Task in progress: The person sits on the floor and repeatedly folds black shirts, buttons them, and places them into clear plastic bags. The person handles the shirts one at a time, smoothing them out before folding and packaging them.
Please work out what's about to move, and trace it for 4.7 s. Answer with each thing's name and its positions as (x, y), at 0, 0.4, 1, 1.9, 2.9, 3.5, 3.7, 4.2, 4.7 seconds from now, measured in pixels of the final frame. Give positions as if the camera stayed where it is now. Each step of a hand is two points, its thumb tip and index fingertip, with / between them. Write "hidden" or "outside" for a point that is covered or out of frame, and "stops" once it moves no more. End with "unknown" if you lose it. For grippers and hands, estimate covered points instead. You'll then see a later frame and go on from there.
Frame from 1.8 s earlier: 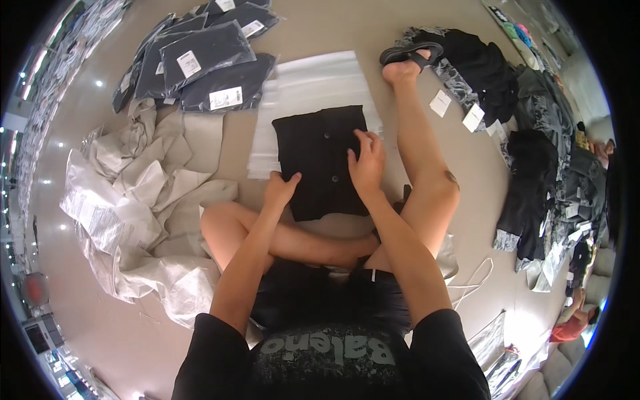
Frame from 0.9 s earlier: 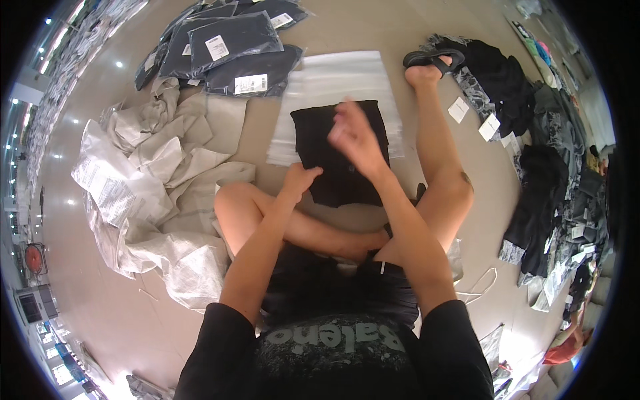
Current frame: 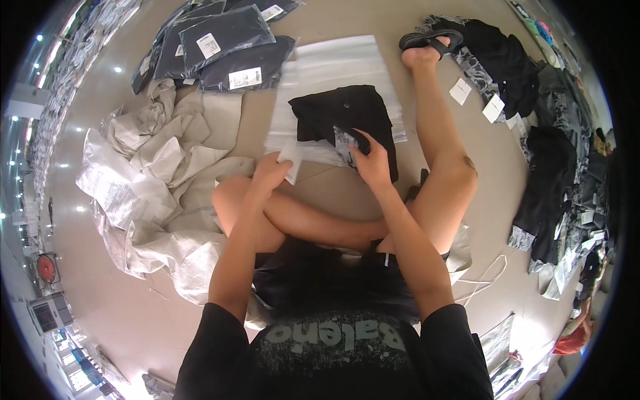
black buttoned shirt with patterned hem: (346, 125) (344, 136) (341, 141) (338, 143) (351, 136) (523, 108) (525, 175) (395, 178) (391, 190)
clear plastic zip bag: (333, 82) (333, 82) (333, 82) (333, 82) (333, 82) (334, 100) (343, 97) (374, 94) (370, 101)
left hand: (292, 163)/(293, 161) (325, 149)/(312, 152) (308, 144)/(300, 142) (326, 141)/(293, 134) (358, 169)/(351, 144) (350, 159)/(354, 151) (342, 157)/(344, 157) (290, 161)/(297, 158) (264, 202)/(279, 189)
right hand: (349, 147)/(353, 133) (345, 175)/(338, 170) (360, 122)/(380, 117) (355, 133)/(360, 125) (340, 138)/(349, 130) (544, 92)/(521, 77) (518, 176)/(514, 146) (373, 211)/(365, 199) (360, 216)/(357, 208)

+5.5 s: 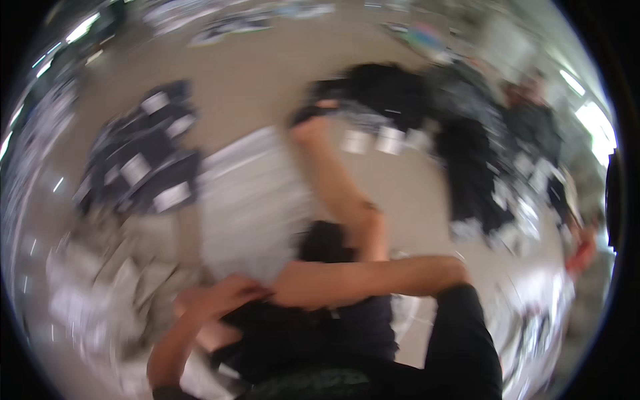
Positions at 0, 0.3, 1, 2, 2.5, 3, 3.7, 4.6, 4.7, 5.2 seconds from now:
black buttoned shirt with patterned hem: (295, 295) (287, 307) (277, 286) (248, 301) (260, 252) (252, 260) (259, 234) (245, 214) (253, 215) (255, 212)
clear plastic zip bag: (252, 205) (204, 240) (247, 213) (246, 210) (225, 215) (242, 205) (255, 224) (242, 215) (250, 216) (254, 213)
left hand: (262, 295)/(267, 292) (273, 298)/(275, 296) (212, 287)/(216, 281) (179, 241)/(186, 235) (228, 256)/(227, 243) (211, 257)/(210, 248) (247, 283)/(241, 276) (260, 265)/(252, 265) (261, 270)/(254, 272) (259, 264)/(254, 268)
right hand: (301, 302)/(292, 297) (307, 305)/(276, 305) (304, 288)/(275, 273) (270, 316)/(250, 292) (266, 264)/(273, 250) (252, 253)/(249, 252) (253, 226)/(263, 223) (257, 223)/(258, 198) (259, 238)/(256, 215) (247, 235)/(251, 214)

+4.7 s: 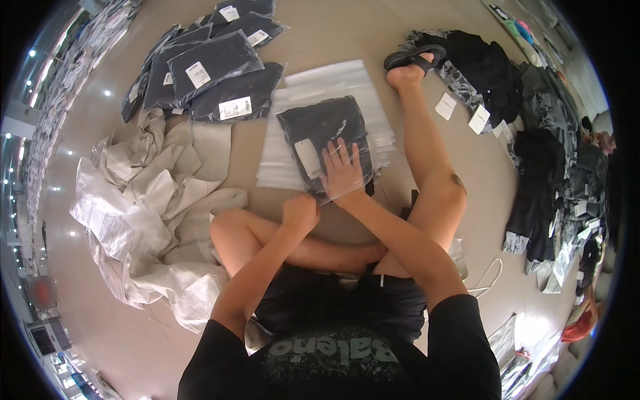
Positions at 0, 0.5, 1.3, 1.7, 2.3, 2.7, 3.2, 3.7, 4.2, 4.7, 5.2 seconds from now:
left hand: (317, 208)/(308, 208) (317, 201)/(310, 204) (323, 185)/(320, 171) (323, 177)/(308, 174) (315, 164)/(299, 165) (310, 165)/(298, 166) (302, 174)/(293, 164) (305, 177)/(303, 164) (304, 181)/(301, 169) (308, 181)/(302, 168) (309, 199)/(304, 176)
right hand: (325, 173)/(330, 148) (313, 167)/(324, 145) (334, 153)/(337, 147) (330, 148)/(334, 144) (313, 158)/(313, 157) (311, 160)/(314, 159) (330, 143)/(334, 142) (341, 134)/(339, 127) (334, 132)/(331, 124) (331, 139)/(333, 128) (321, 166)/(326, 153)

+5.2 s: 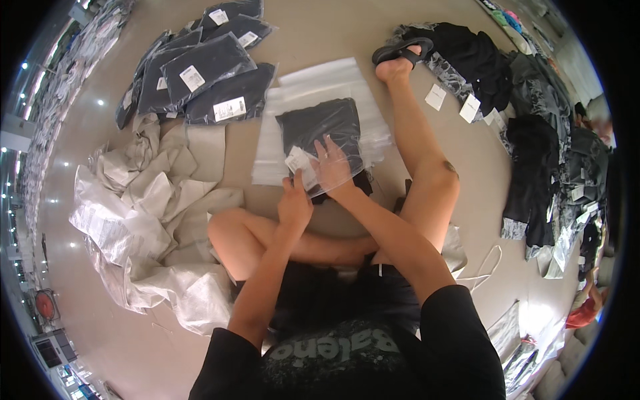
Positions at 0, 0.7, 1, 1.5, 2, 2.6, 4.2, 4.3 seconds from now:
black buttoned shirt with patterned hem: (322, 147) (323, 150) (317, 148) (306, 139) (302, 146) (291, 143) (309, 173) (293, 171)
clear plastic zip bag: (322, 143) (323, 147) (317, 143) (305, 138) (301, 145) (287, 140) (305, 175) (289, 173)
left hand: (305, 195)/(298, 172) (304, 203)/(305, 192) (290, 190)/(291, 186) (230, 118)/(238, 107) (222, 122)/(224, 113) (344, 150)/(350, 140) (295, 152)/(289, 153) (283, 150)/(281, 152)
right hand: (314, 162)/(318, 149) (366, 176)/(365, 164) (363, 164)/(363, 158) (375, 110)/(379, 113) (377, 139)/(373, 133) (373, 151)/(369, 144) (313, 181)/(314, 147) (312, 182)/(311, 147)

